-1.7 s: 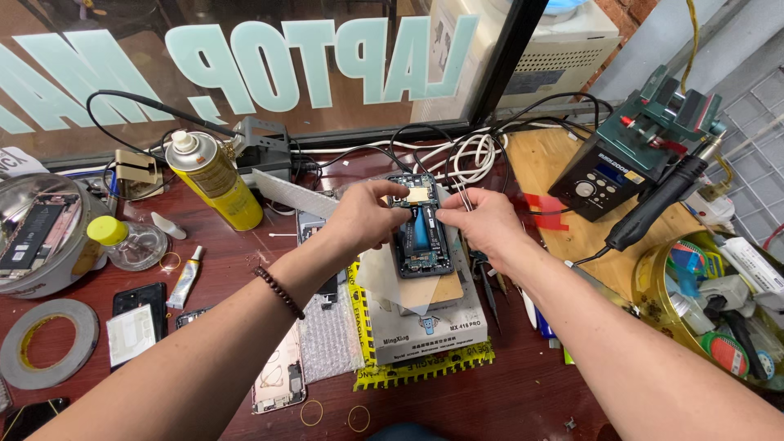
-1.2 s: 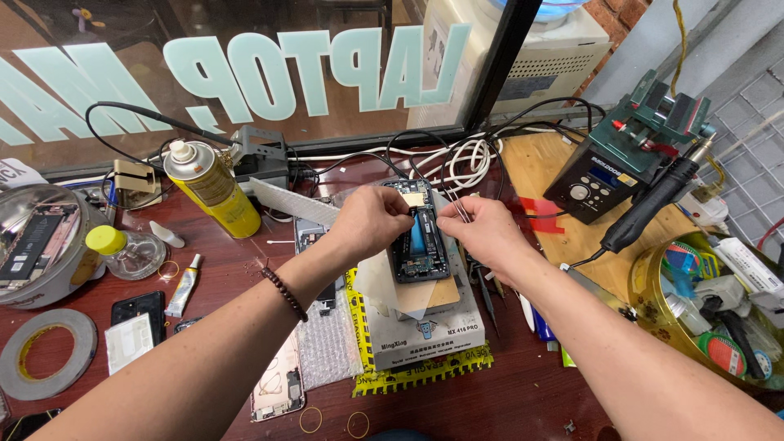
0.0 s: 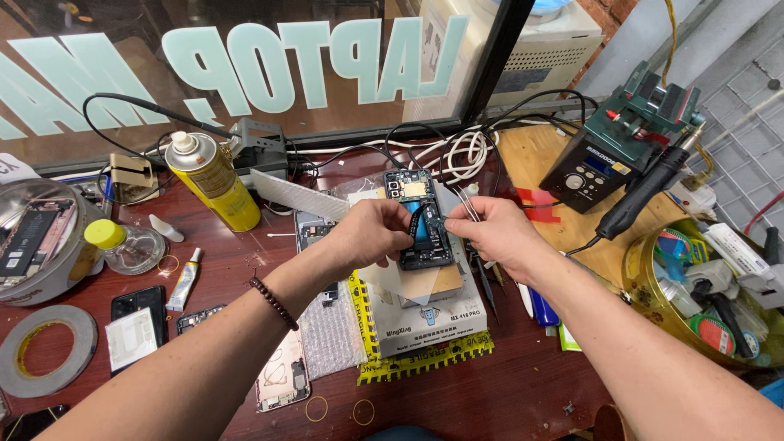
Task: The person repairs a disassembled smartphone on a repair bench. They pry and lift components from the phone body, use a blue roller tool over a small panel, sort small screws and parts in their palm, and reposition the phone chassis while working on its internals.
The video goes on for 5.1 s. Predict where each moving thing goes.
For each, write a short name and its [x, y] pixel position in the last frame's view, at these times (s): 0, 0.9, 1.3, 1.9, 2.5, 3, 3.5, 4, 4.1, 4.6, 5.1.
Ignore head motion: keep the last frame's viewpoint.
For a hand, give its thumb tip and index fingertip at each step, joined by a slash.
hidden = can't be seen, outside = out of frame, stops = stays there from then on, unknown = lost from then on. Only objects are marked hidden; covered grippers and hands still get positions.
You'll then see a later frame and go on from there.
metal tweezers: [468, 208] [463, 237] [451, 218] [445, 213] [456, 217] [450, 226] [445, 212] [460, 237] [458, 238] [454, 239] [449, 241]
small teal circuit board: [424, 255] [428, 262] [439, 272] stops
left hand: [409, 242]/[412, 236] [412, 257]/[406, 254] [413, 263]/[409, 257] [426, 225]/[409, 232] [420, 196]/[422, 203] [423, 215]/[412, 234] [419, 192]/[431, 217] [414, 176]/[433, 206] [413, 174]/[431, 208] [416, 171]/[433, 205] [416, 167]/[433, 202]
right hand: [448, 225]/[449, 224] [438, 263]/[446, 256] [433, 242]/[450, 215] [440, 232]/[425, 213] [456, 222]/[449, 217] [448, 232]/[439, 218] [448, 221]/[432, 202] [461, 246]/[445, 231] [457, 245]/[442, 231] [454, 246]/[439, 237] [457, 246]/[437, 237]

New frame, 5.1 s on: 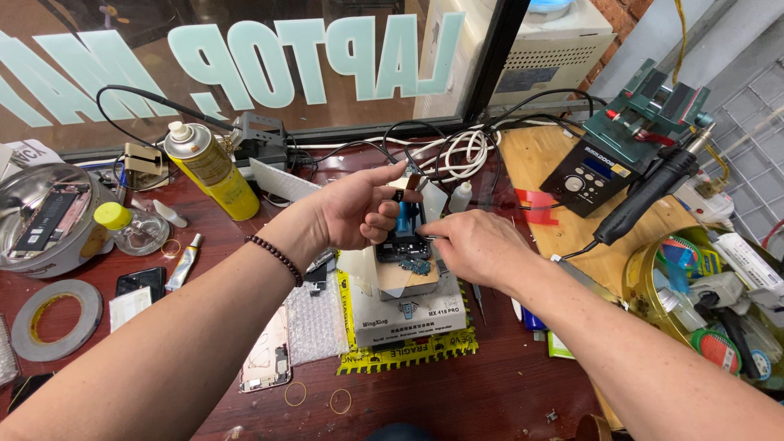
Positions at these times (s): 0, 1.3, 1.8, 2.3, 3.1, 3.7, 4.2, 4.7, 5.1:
left hand: [402, 163]/[419, 199] [396, 150]/[416, 188] [367, 191]/[364, 193] [415, 244]/[403, 239] [400, 232]/[382, 233] [397, 206]/[392, 205] [383, 228]/[373, 229] [376, 242]/[378, 250] [379, 238]/[378, 246]
right hand: [440, 243]/[423, 233] [428, 205]/[430, 196] [431, 203]/[432, 196] [426, 191]/[429, 186] [424, 227]/[424, 230] [433, 217]/[429, 214] [413, 244]/[406, 234] [407, 247]/[398, 233] [404, 243]/[392, 236]

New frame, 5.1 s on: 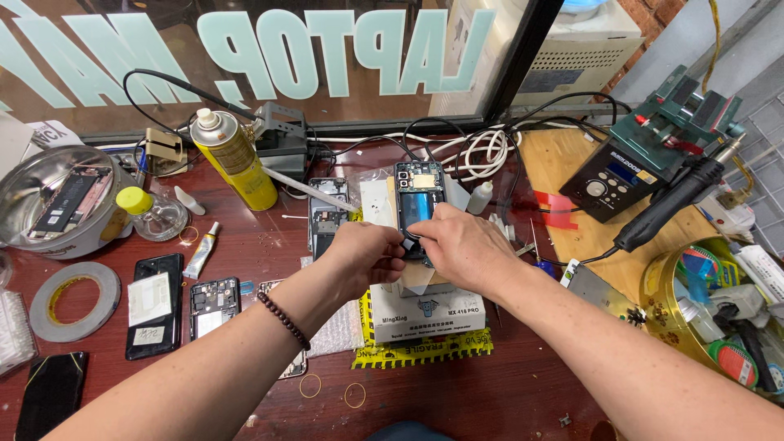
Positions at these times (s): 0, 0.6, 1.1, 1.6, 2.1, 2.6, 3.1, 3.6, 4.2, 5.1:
blue protective film: [420, 206] [420, 206] [420, 206] [420, 206] [420, 206] [420, 206] [420, 206] [420, 206] [430, 208] [367, 176]
left hand: [398, 234]/[397, 242] [401, 235]/[397, 241] [401, 233]/[396, 238] [400, 234]/[396, 238] [403, 233]/[396, 241] [405, 211]/[395, 203] [425, 204]/[412, 196] [413, 208]/[416, 199] [411, 200]/[415, 197] [362, 191]/[357, 187]
right hand: [426, 240]/[414, 232] [437, 214]/[427, 206] [422, 223]/[411, 213] [429, 241]/[415, 231] [431, 224]/[424, 220] [445, 208]/[437, 198] [442, 216]/[433, 206] [441, 216]/[434, 204] [454, 240]/[450, 207] [461, 234]/[457, 209]

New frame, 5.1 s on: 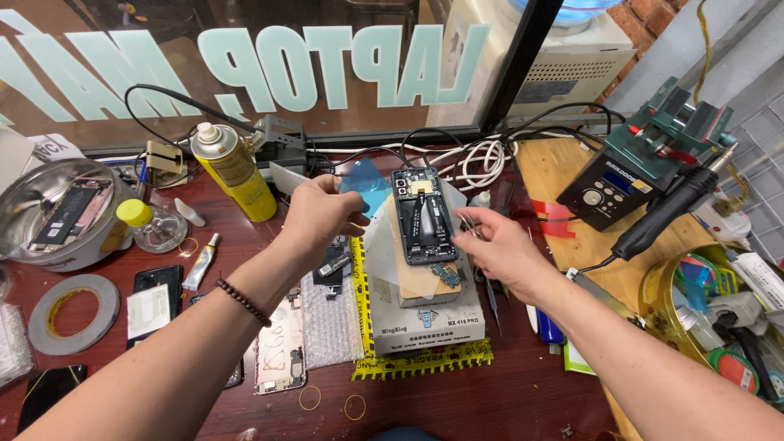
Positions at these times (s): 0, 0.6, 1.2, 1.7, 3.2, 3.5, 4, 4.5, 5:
metal tweezers: [472, 228] [475, 271] [472, 260] hidden hidden hidden hidden hidden hidden
blue protective film: [365, 187] [335, 300] [349, 335] stops
flat white phone battery: [148, 310] [148, 310] [148, 310] [148, 310] [184, 286] [123, 261] outside outside outside
left hand: [360, 202]/[355, 198] [325, 293]/[321, 299] [341, 315]/[324, 325] [275, 280]/[271, 285] [197, 304]/[165, 288] [134, 277]/[138, 261] outside outside outside
right hand: [459, 243]/[455, 219] [472, 251]/[474, 248] [467, 258]/[476, 270] [340, 162]/[353, 182] [225, 308]/[228, 314] [134, 255]/[139, 259] outside outside outside

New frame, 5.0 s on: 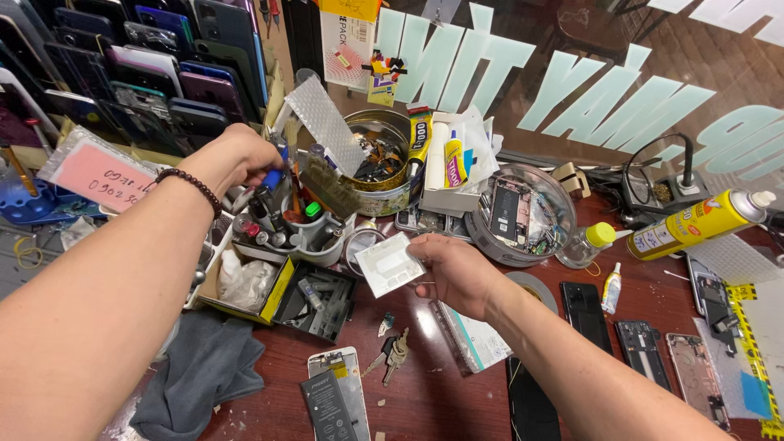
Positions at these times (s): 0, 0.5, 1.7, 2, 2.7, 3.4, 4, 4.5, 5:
flat white phone battery: [390, 265] [421, 234] [667, 293] [761, 292] outside outside outside outside outside
blue roller with white handle: [271, 186] [263, 92] [702, 323] [773, 333] outside outside outside outside outside
left hand: [284, 165]/[275, 166] [250, 56]/[249, 74] [658, 300]/[652, 295] [745, 291]/[738, 291] outside outside outside outside outside
right hand: [412, 248]/[404, 251] [439, 217]/[421, 218] [720, 288]/[684, 282] outside/[777, 311] outside outside outside outside outside

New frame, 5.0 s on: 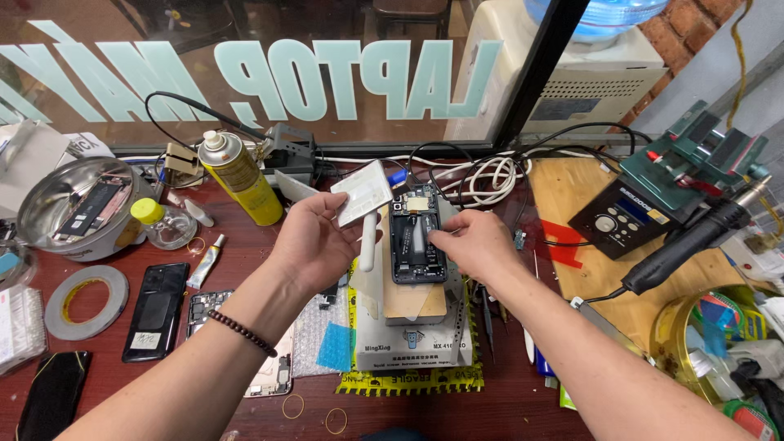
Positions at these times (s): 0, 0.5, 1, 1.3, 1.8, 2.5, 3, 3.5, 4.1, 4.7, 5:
opened black smartphone chassis: [418, 233] [434, 228] [521, 221] [587, 276] [583, 321] [570, 336] stops
flat white phone battery: [361, 192] [380, 203] [400, 214] [407, 210] [406, 208] [358, 200] [410, 210] [400, 245] [403, 241] [406, 240] [409, 243]
blue roller with white handle: [371, 220] [390, 231] [403, 246] [407, 237] [406, 236] [362, 235] [427, 244] [481, 201] [424, 253] [417, 245] [427, 248]
left hand: [342, 196]/[365, 192] [362, 203]/[377, 202] [380, 209]/[390, 211] [388, 203]/[392, 208] [387, 200]/[388, 206] [338, 199]/[351, 200] [393, 210]/[392, 218] [390, 236]/[382, 231] [389, 235]/[387, 225] stops
right hand: [434, 237]/[443, 235] [451, 231]/[449, 231] [541, 228]/[534, 224] [608, 282]/[606, 277] [605, 331]/[609, 322] [438, 237]/[446, 213] [413, 252]/[409, 264] [488, 210]/[476, 218] [431, 257]/[435, 254] [423, 244]/[432, 246] [429, 251]/[440, 256]

